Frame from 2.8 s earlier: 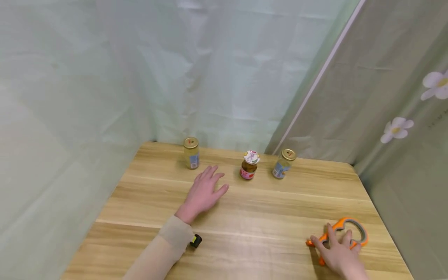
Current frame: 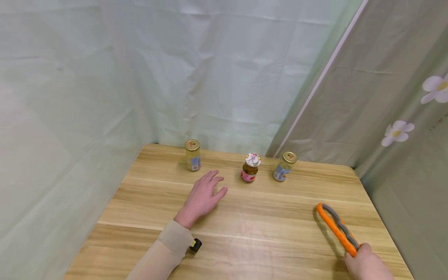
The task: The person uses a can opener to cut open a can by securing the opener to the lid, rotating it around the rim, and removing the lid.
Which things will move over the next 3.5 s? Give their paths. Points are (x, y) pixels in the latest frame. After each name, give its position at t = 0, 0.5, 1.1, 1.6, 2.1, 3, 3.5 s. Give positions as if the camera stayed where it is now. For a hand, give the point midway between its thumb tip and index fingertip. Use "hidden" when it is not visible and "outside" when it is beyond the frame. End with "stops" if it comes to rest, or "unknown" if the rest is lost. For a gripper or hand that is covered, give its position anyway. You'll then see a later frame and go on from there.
orange and gray jar opener: hidden hidden (330, 207) (311, 187) (300, 177) (283, 169) (276, 173)
left hand: (217, 184) (215, 183) (212, 174) (207, 166) (192, 161) (178, 150) (182, 153)

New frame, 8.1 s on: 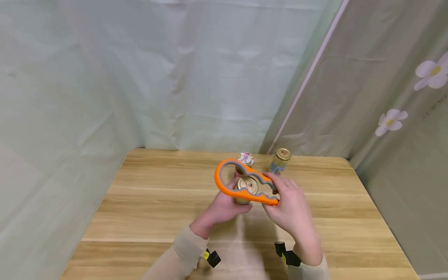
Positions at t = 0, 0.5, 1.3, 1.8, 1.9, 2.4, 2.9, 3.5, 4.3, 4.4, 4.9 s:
orange and gray jar opener: (247, 184) (249, 188) (245, 189) (247, 190) (247, 190) (245, 188) (245, 190) (247, 192) (248, 194) (248, 194) (249, 204)
glass jar with blue label and pale yellow contents: (244, 195) (247, 198) (246, 198) (247, 200) (247, 200) (245, 199) (245, 200) (247, 200) (248, 202) (248, 202) (247, 208)
gold metal jar lid: (248, 185) (252, 190) (250, 191) (251, 192) (251, 192) (249, 189) (249, 191) (251, 195) (253, 196) (253, 196) (253, 205)
left hand: (244, 193) (248, 199) (249, 200) (251, 203) (251, 203) (246, 199) (247, 202) (252, 205) (252, 206) (253, 206) (259, 219)
right hand: (257, 187) (261, 191) (257, 194) (259, 198) (259, 198) (258, 194) (257, 194) (259, 195) (261, 197) (261, 197) (262, 204)

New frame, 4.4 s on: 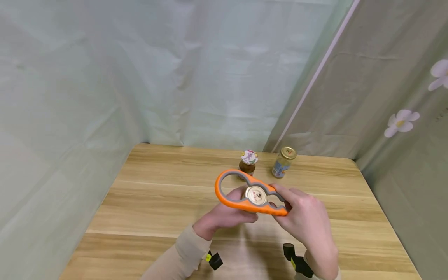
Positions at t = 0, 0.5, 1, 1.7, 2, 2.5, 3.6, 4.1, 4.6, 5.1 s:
orange and gray jar opener: (251, 193) (251, 203) (250, 204) (254, 207) (254, 209) (256, 209) (258, 206) (257, 205) (255, 207) (254, 207)
glass jar with blue label and pale yellow contents: (251, 201) (249, 207) (249, 208) (251, 210) (250, 212) (251, 211) (248, 207) (243, 200) (232, 184) (216, 174)
gold metal jar lid: (256, 195) (256, 204) (255, 204) (258, 207) (258, 209) (260, 209) (264, 207) (263, 205) (259, 207) (259, 207)
left hand: (256, 205) (261, 219) (261, 217) (262, 218) (262, 219) (259, 216) (254, 210) (249, 204) (233, 186) (218, 175)

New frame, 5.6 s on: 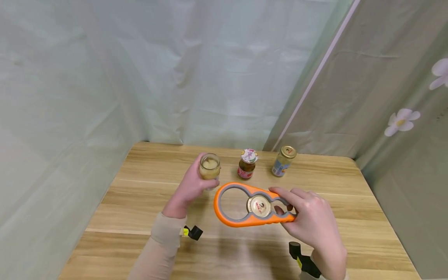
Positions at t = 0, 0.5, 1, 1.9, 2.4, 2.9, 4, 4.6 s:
glass jar with blue label and pale yellow contents: (209, 170) (202, 167) (196, 167) stops
left hand: (210, 171) (201, 167) (193, 164) (188, 163) (189, 163) (188, 162) (189, 162) (183, 160)

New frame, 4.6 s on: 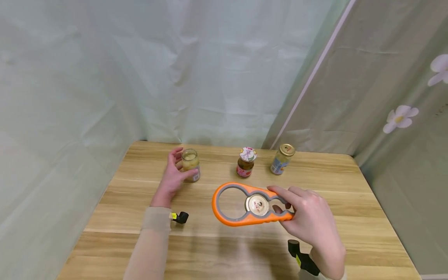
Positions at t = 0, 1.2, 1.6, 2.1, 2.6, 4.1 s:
orange and gray jar opener: (253, 205) (256, 196) (257, 195) (256, 195) (254, 197) (251, 202)
gold metal jar lid: (258, 205) (261, 197) (262, 197) (261, 196) (260, 198) (256, 202)
left hand: (181, 159) (184, 158) (224, 169) (240, 184) (249, 189) (252, 197)

